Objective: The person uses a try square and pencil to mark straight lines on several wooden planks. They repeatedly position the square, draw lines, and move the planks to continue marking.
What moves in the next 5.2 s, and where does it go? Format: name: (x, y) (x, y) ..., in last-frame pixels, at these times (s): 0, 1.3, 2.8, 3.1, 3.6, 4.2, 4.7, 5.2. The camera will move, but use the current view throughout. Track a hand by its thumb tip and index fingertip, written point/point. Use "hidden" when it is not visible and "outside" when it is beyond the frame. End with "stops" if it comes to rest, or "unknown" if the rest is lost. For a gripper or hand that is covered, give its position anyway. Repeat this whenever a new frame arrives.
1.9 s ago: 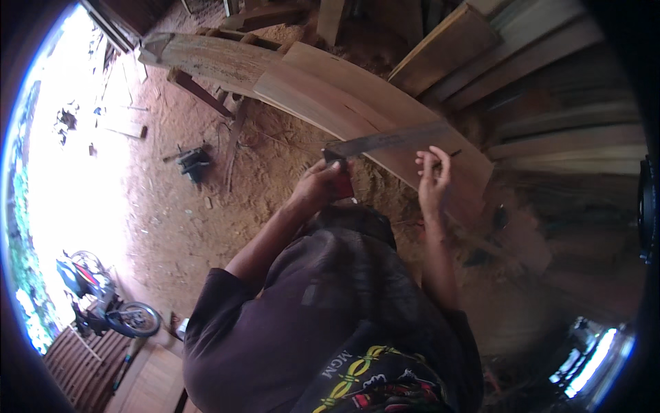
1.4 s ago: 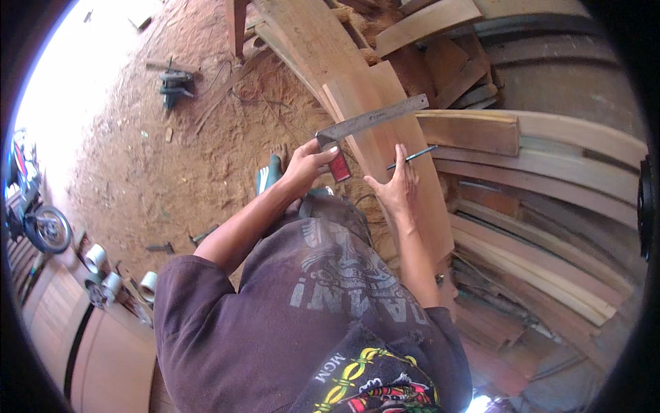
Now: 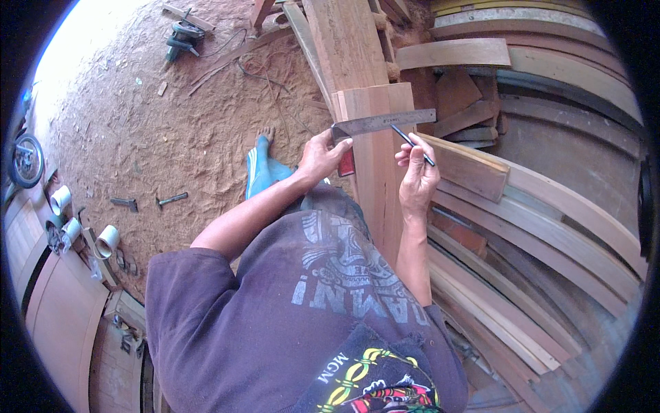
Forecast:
metal try square with red handle: (367, 124) (366, 124) (365, 125) (362, 126) (398, 152) (426, 258) (431, 242) (429, 227)
dark pencil: (414, 146) (394, 127) (393, 107) (384, 114) (395, 171) hidden hidden hidden
narrow wooden plank: (370, 183) (370, 183) (370, 183) (370, 183) (370, 183) (358, 177) (367, 103) outside
left hand: (349, 141)/(346, 138) (349, 141)/(347, 139) (347, 142)/(345, 137) (346, 143)/(341, 139) (376, 169)/(371, 168) (332, 180)/(381, 181) (305, 113)/(351, 68) outside
right hand: (416, 149)/(409, 136) (401, 123)/(392, 123) (392, 101)/(389, 107) (380, 110)/(385, 112) (365, 183)/(386, 170) (408, 243)/(409, 244) (414, 231)/(416, 230) (413, 211)/(412, 215)

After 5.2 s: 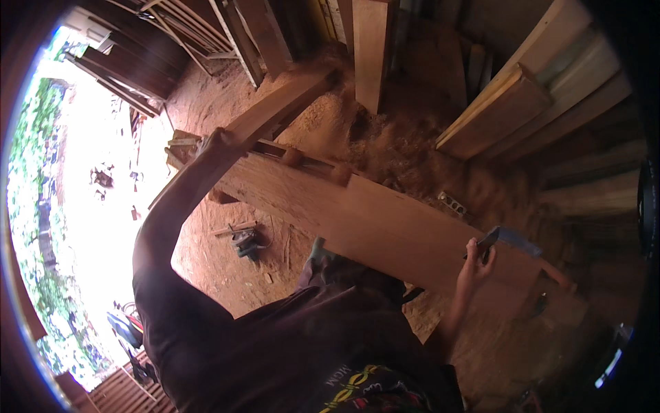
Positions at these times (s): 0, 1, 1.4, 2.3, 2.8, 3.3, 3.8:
metal try square with red handle: (504, 235) (447, 243) (438, 243) (334, 242) (252, 202) (298, 194) (288, 200)
dark pencil: hidden hidden hidden (373, 276) (482, 320) hidden hidden
narrow wooden plank: (247, 126) (288, 102) (300, 91) stops
wide wooden plank: (412, 237) (412, 237) (412, 237) (412, 237) (412, 237) (440, 236) (438, 266)
left hand: (246, 153)/(229, 129) (283, 119)/(278, 108) (272, 135)/(258, 118) (328, 269)/(338, 258) (274, 211)/(266, 210) (320, 217)/(307, 210) (299, 224)/(295, 223)
right hand: (475, 242)/(482, 239) (412, 252)/(425, 249) (402, 251)/(414, 249) (365, 291)/(368, 274) (489, 316)/(494, 309) (512, 293)/(514, 292) (533, 317)/(526, 316)

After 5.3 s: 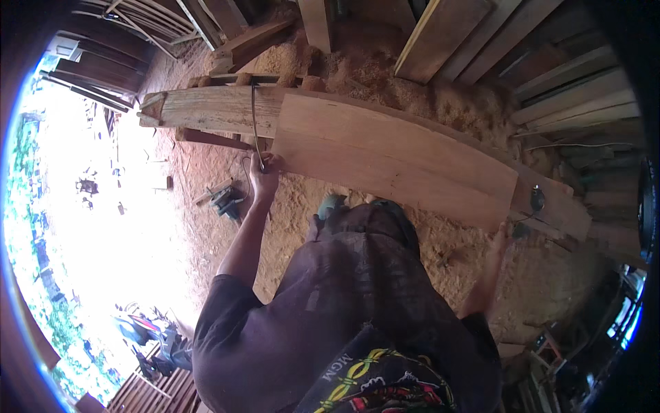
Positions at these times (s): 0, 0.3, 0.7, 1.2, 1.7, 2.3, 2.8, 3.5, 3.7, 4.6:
metal try square with red handle: (255, 132) (260, 126) (263, 114) (265, 137) (331, 129) (326, 123) (326, 124) (326, 125) (325, 129) (324, 124)
dark pencil: hidden hidden hidden hidden (405, 121) (382, 109) (360, 107) (310, 117) (305, 123) (358, 107)
wide wooden plank: (394, 155) (395, 150) (397, 139) (406, 129) stops
left hand: (273, 157)/(268, 156) (276, 153)/(271, 151) (279, 134)/(272, 135) (271, 162)/(281, 153) (332, 149)/(341, 154) (330, 144)/(333, 143) stops
right hand: (505, 219)/(502, 223) (506, 211)/(506, 214) (507, 211)/(509, 212) (504, 151)/(506, 142) (401, 117)/(400, 114) (375, 112)/(375, 105) (352, 108)/(355, 103) (300, 117)/(307, 120) (296, 125)/(303, 128) (348, 92)/(353, 104)

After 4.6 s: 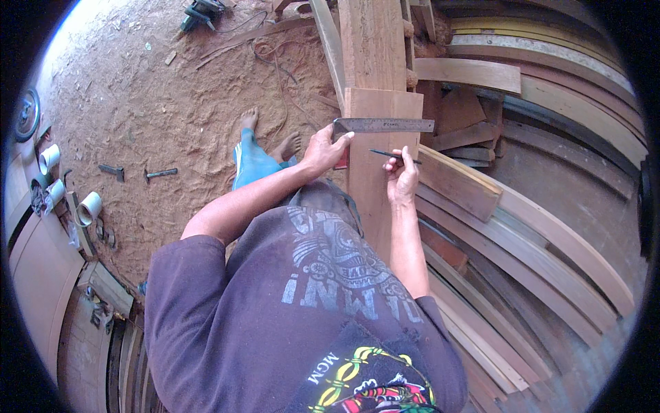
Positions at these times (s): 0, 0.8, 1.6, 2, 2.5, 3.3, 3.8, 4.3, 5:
metal try square with red handle: (368, 125) (368, 123) (362, 124) (362, 123) (386, 127) (354, 252) (355, 262) (360, 271) (360, 271)
dark pencil: (395, 156) (394, 158) (410, 116) (423, 121) (370, 142) hidden hidden hidden hidden
left hand: (351, 134)/(345, 132) (350, 132)/(342, 131) (347, 130)/(340, 132) (344, 132)/(337, 133) (338, 144)/(332, 152) (332, 253)/(344, 240) (329, 258)/(361, 257) (331, 261)/(357, 269) (331, 263)/(357, 271)
right hand: (409, 146)/(396, 150) (407, 151)/(394, 155) (405, 109)/(402, 112) (417, 112)/(421, 116) (354, 140)/(360, 130) (324, 259)/(321, 255) (333, 258)/(324, 246) (340, 269)/(338, 262) (340, 267)/(339, 261)

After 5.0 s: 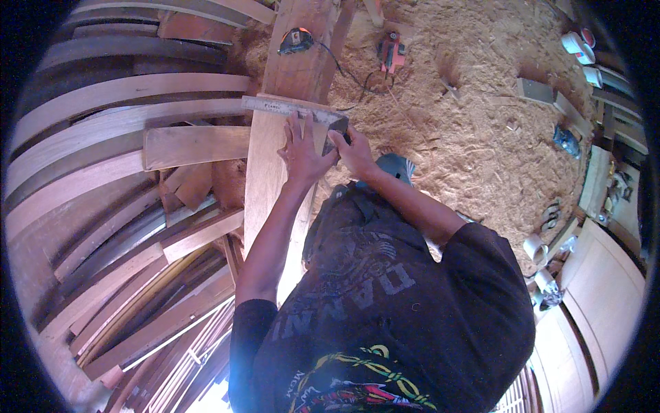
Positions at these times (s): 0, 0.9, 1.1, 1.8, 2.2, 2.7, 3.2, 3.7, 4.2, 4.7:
metal try square with red handle: (303, 110) (306, 110) (302, 110) (301, 106) (307, 110) (305, 111) (297, 144) (298, 129) stops
dark pencil: hidden hidden (388, 103) (299, 87) (363, 103) hidden hidden hidden hidden hidden
left hand: (339, 151)/(308, 113) (344, 152)/(302, 110) (351, 151)/(305, 109) (357, 149)/(309, 111) (355, 151)/(308, 110) (348, 153)/(302, 112) (330, 177)/(293, 142) (327, 167)/(300, 131) (331, 167)/(301, 131) (331, 169)/(293, 129)
right hand: (330, 132)/(330, 130) (340, 136)/(346, 133) (367, 103)/(372, 91) (287, 94)/(286, 91) (354, 109)/(366, 102) (337, 133)/(340, 138) (322, 163)/(323, 166) (323, 151)/(322, 147) stops

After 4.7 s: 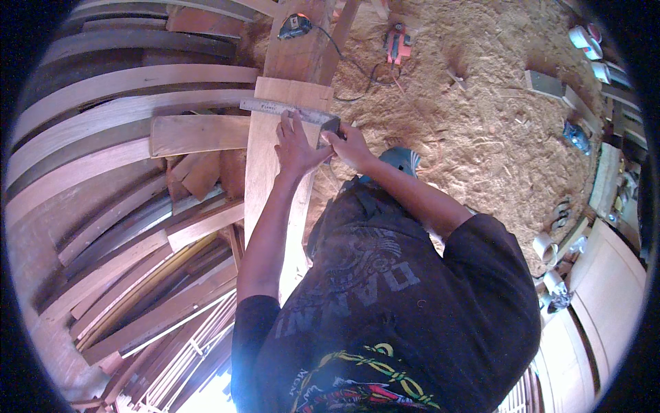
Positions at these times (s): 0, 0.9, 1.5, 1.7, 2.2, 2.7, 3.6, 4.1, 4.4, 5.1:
dark pencil: hidden (288, 85) (339, 98) (315, 89) (266, 89) (373, 122) hidden hidden (350, 132) (323, 99)
left hand: (332, 152)/(294, 112) (351, 149)/(306, 110) (355, 148)/(310, 108) (356, 149)/(310, 109) (353, 149)/(308, 113) (343, 151)/(300, 112) (333, 154)/(303, 117) (333, 152)/(304, 116) (339, 152)/(305, 116) (345, 152)/(312, 115)
right hand: (323, 133)/(325, 134) (283, 91)/(283, 86) (326, 107)/(330, 103) (311, 99)/(325, 90) (259, 96)/(261, 92) (356, 117)/(360, 123) (327, 140)/(328, 142) (325, 138)/(328, 139) (341, 129)/(339, 125) (312, 105)/(318, 101)

